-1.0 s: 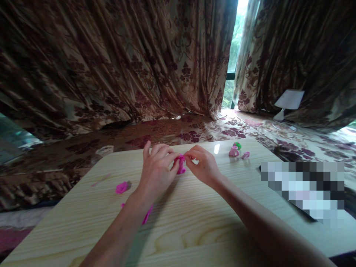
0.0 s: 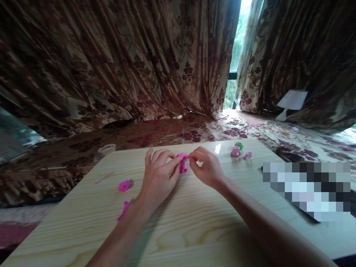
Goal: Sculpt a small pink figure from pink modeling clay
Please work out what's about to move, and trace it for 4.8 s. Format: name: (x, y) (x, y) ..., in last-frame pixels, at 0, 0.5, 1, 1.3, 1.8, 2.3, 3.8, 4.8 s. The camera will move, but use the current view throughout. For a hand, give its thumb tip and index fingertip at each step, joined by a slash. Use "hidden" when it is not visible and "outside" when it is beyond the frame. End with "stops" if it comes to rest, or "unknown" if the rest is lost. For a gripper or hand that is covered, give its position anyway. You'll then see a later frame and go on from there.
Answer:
thin sculpting tool: hidden (188, 156) (185, 154) (188, 153) (188, 154) (189, 160) (194, 155) (193, 164)
left hand: (179, 166)/(186, 160) (173, 163)/(177, 158) (173, 163)/(177, 158) (174, 164)/(176, 156) (174, 164)/(175, 154) (175, 164)/(175, 152) (180, 165)/(172, 146) (182, 164)/(180, 162)
right hand: (193, 160)/(188, 160) (194, 160)/(185, 157) (193, 161)/(182, 156) (196, 159)/(186, 153) (195, 162)/(186, 156) (190, 163)/(186, 160) (198, 159)/(192, 153) (197, 167)/(191, 162)

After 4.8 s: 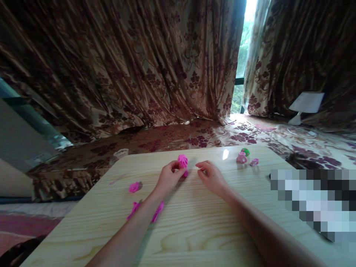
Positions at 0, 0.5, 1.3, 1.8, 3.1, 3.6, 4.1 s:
thin sculpting tool: (197, 168) (196, 169) (192, 162) stops
right hand: (201, 171)/(195, 167) (200, 172)/(195, 169) (192, 165)/(191, 161) stops

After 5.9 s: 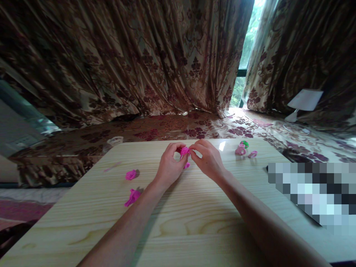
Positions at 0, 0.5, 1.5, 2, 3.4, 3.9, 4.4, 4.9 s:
left hand: (187, 154)/(187, 147) (187, 153)/(186, 147) (186, 154)/(185, 148) (186, 155)/(186, 148) (186, 155)/(186, 148) (185, 155)/(185, 148) (185, 155)/(185, 148) (158, 147)/(159, 140)
right hand: (193, 151)/(190, 150) (197, 148)/(193, 147) (193, 153)/(188, 152) (190, 153)/(188, 154) (194, 152)/(189, 150) (194, 155)/(192, 153) (193, 154)/(190, 152) (202, 153)/(196, 149)

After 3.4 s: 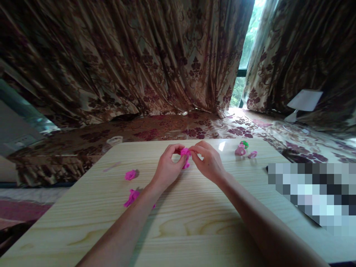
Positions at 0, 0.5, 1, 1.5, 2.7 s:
oblong piece of pink clay: (154, 206) (154, 206) (154, 206) (154, 206) (154, 194)
thin sculpting tool: hidden hidden hidden (200, 150) (172, 185)
left hand: (186, 155)/(185, 149) (185, 155)/(185, 148) (185, 156)/(185, 148) (158, 147)/(158, 140) (159, 200)/(164, 194)
right hand: (193, 152)/(189, 150) (194, 155)/(191, 154) (193, 154)/(189, 152) (201, 153)/(196, 149) (174, 188)/(167, 187)

